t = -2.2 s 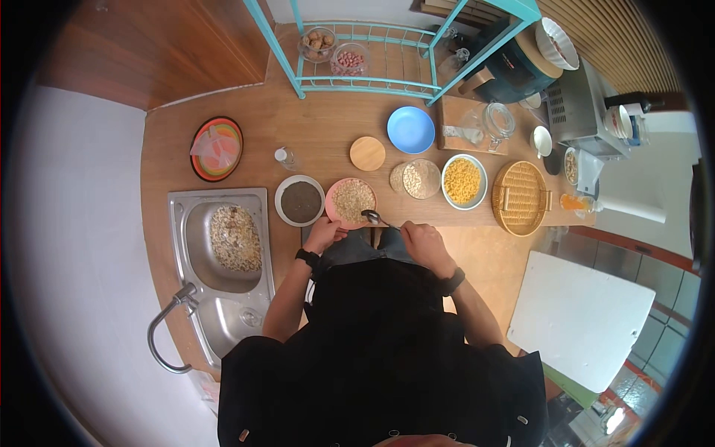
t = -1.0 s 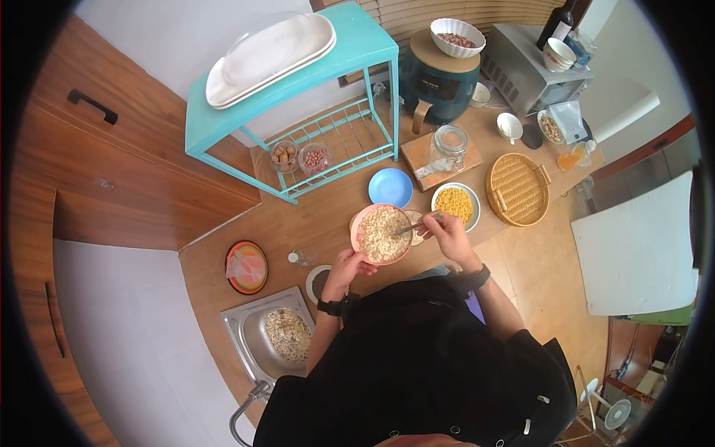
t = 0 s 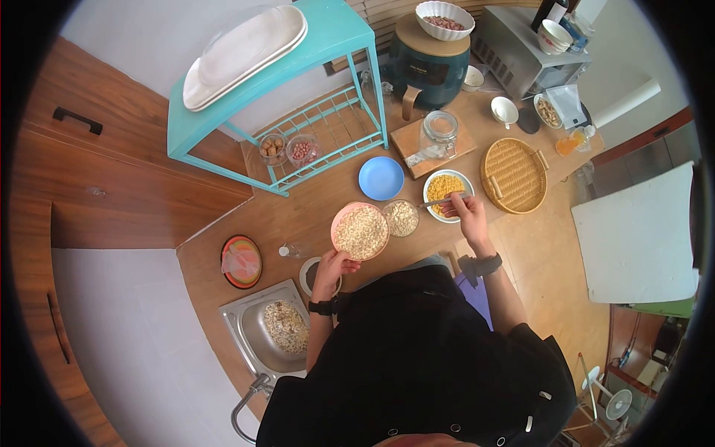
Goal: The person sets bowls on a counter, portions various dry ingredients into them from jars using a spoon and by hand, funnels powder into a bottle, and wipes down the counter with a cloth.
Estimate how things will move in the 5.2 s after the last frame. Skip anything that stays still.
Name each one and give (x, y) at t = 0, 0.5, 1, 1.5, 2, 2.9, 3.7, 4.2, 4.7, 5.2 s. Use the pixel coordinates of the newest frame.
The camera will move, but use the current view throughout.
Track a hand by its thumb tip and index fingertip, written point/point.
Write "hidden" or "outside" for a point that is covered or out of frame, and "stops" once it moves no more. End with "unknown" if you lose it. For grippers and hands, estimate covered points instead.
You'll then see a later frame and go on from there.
pink bowl: (361, 230) (368, 223) (403, 199) (409, 202) (398, 203) (365, 228) (372, 228) (363, 229) (374, 225) (376, 224)
metal spoon: (429, 203) (414, 206) (437, 193) (434, 204) (433, 195) (416, 208) (411, 213) (427, 211) (409, 210) (408, 222)
left hand: (347, 254)/(354, 254) (355, 244)/(362, 245) (387, 220)/(393, 222) (395, 220)/(401, 222) (385, 223)/(391, 223) (351, 248)/(358, 248) (357, 247)/(364, 249) (348, 249)/(355, 251) (359, 244)/(366, 248) (362, 244)/(368, 247)
right hand: (454, 193)/(444, 198) (443, 206)/(436, 207) (464, 196)/(460, 195) (458, 194)/(449, 200) (467, 185)/(457, 188) (442, 210)/(437, 209) (443, 203)/(432, 207) (448, 209)/(443, 211) (433, 208)/(424, 209) (434, 212)/(423, 217)

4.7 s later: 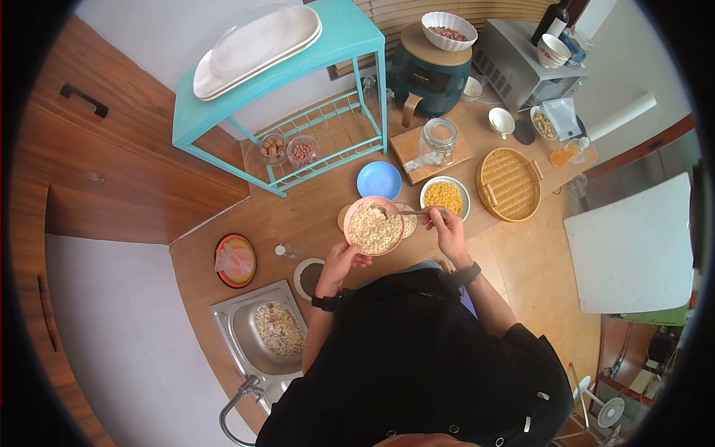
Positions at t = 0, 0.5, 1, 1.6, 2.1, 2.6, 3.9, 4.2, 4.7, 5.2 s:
pink bowl: (373, 226) (375, 226) (357, 226) (367, 226) (370, 224) (372, 227) (367, 227) (370, 226) (371, 225) (357, 224)
metal spoon: (409, 212) (407, 224) (429, 206) (403, 202) (393, 227) (406, 224) (408, 220) (407, 227) (413, 218) (428, 213)
right hand: (432, 210)/(424, 212) (432, 215)/(422, 220) (459, 201)/(450, 203) (432, 207)/(425, 205) (420, 223)/(410, 225) (430, 215)/(421, 220) (432, 217)/(425, 218) (427, 217)/(419, 223) (440, 208)/(430, 214) (455, 208)/(446, 211)

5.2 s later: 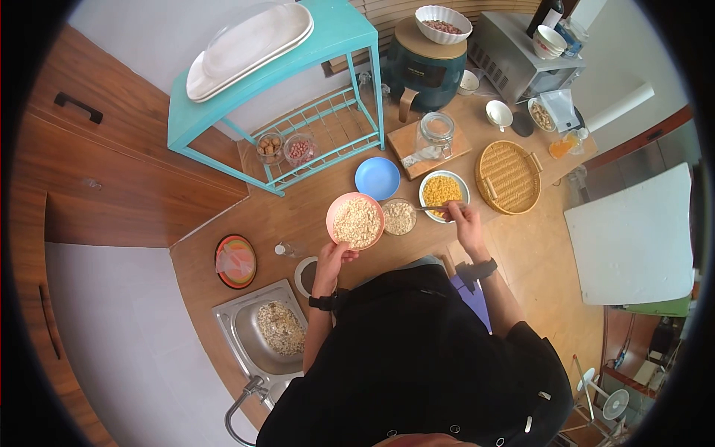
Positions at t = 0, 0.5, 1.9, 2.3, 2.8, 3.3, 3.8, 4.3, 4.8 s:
pink bowl: (355, 221) (371, 222) (352, 220) (369, 222) (370, 222) (363, 225) (359, 225) (366, 221) (372, 221)
metal spoon: (427, 208) (409, 204) (423, 212) (397, 211) (397, 228) (420, 210) (409, 203) (410, 214) (400, 224)
right hand: (454, 202)/(445, 205) (434, 211)/(428, 207) (441, 213)/(437, 213) (419, 217)/(413, 212) (421, 218)/(412, 223) (449, 203)/(438, 207) (436, 213)/(431, 208) (431, 212)/(428, 211) (425, 212)/(416, 219)

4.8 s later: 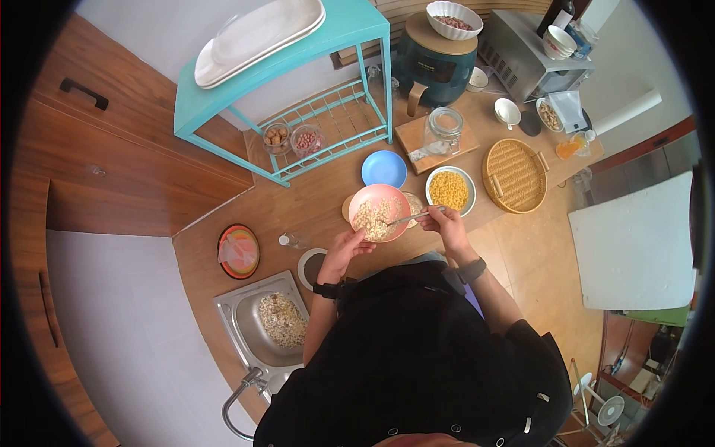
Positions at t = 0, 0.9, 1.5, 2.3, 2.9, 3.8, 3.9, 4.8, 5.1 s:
pink bowl: (379, 213) (364, 213) (374, 206) (364, 211) (368, 210) (368, 216) (365, 217) (376, 216) (374, 215)
metal spoon: (407, 218) (430, 205) (401, 218) (433, 205) (414, 210) (430, 204) (435, 202) (412, 208) (405, 217)
right hand: (432, 206)/(423, 213) (447, 211)/(443, 208) (429, 214)/(417, 217) (456, 206)/(449, 207) (444, 209)/(434, 209) (463, 200)/(451, 202) (465, 199)/(454, 201) (434, 217)/(424, 212) (428, 227)/(420, 223)

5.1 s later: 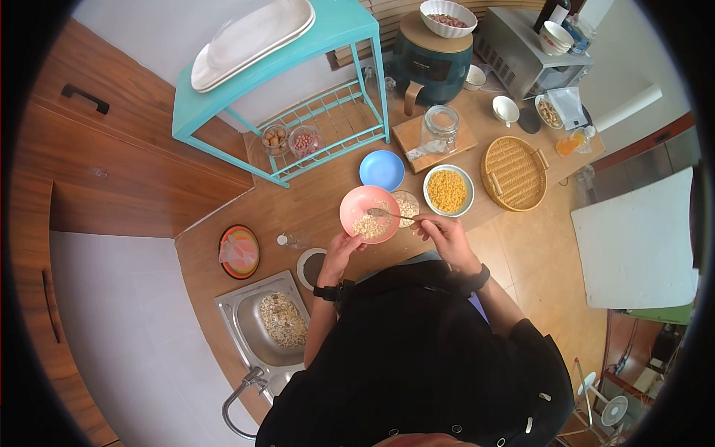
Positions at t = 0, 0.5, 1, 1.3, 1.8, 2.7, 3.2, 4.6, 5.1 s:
pink bowl: (370, 215) (372, 215) (374, 215) (370, 215) (373, 215) (379, 211) (375, 211) (396, 208) (398, 207)
metal spoon: (399, 216) (391, 219) (400, 205) (397, 218) (419, 206) (428, 205) (425, 203) (432, 187) (429, 192)
left hand: (361, 235)/(364, 234) (361, 235)/(363, 232) (363, 237)/(366, 232) (361, 238)/(365, 234) (366, 236)/(370, 234) (376, 232)/(378, 229) (372, 228)/(373, 227) (406, 223)/(391, 229) (412, 222)/(396, 229)
right hand: (422, 225)/(414, 222) (421, 220)/(415, 225) (430, 204)/(421, 206) (430, 213)/(419, 215) (448, 201)/(439, 203) (448, 193)/(439, 198) (445, 191)/(436, 195) (453, 180)/(447, 183) (453, 180)/(445, 187)

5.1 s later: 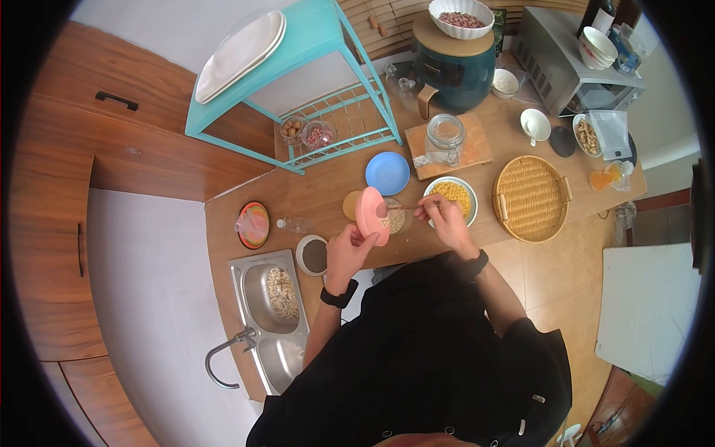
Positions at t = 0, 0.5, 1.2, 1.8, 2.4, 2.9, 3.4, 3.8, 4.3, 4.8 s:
pink bowl: (373, 216) (373, 217) (374, 215) (375, 214) (372, 216) (357, 177) (387, 174) stops
metal spoon: (402, 208) (405, 207) (411, 214) (412, 214) (410, 214) (420, 217) (465, 206) (437, 208) (399, 219) (452, 234)
left hand: (377, 235)/(363, 237) (380, 236)/(364, 238) (382, 236)/(367, 238) (381, 234)/(366, 237) (372, 232)/(360, 237) (341, 190)/(346, 195) (374, 181)/(377, 190) (344, 221)/(346, 218) (354, 258)/(344, 249) (368, 216)/(359, 192)
right hand: (430, 199)/(423, 205) (426, 202)/(422, 206) (429, 206)/(425, 211) (431, 208)/(428, 213) (431, 211)/(428, 215) (447, 208)/(441, 216) (501, 207)/(493, 210) (479, 204)/(471, 208) (450, 201)/(438, 212) (508, 234)/(489, 239)

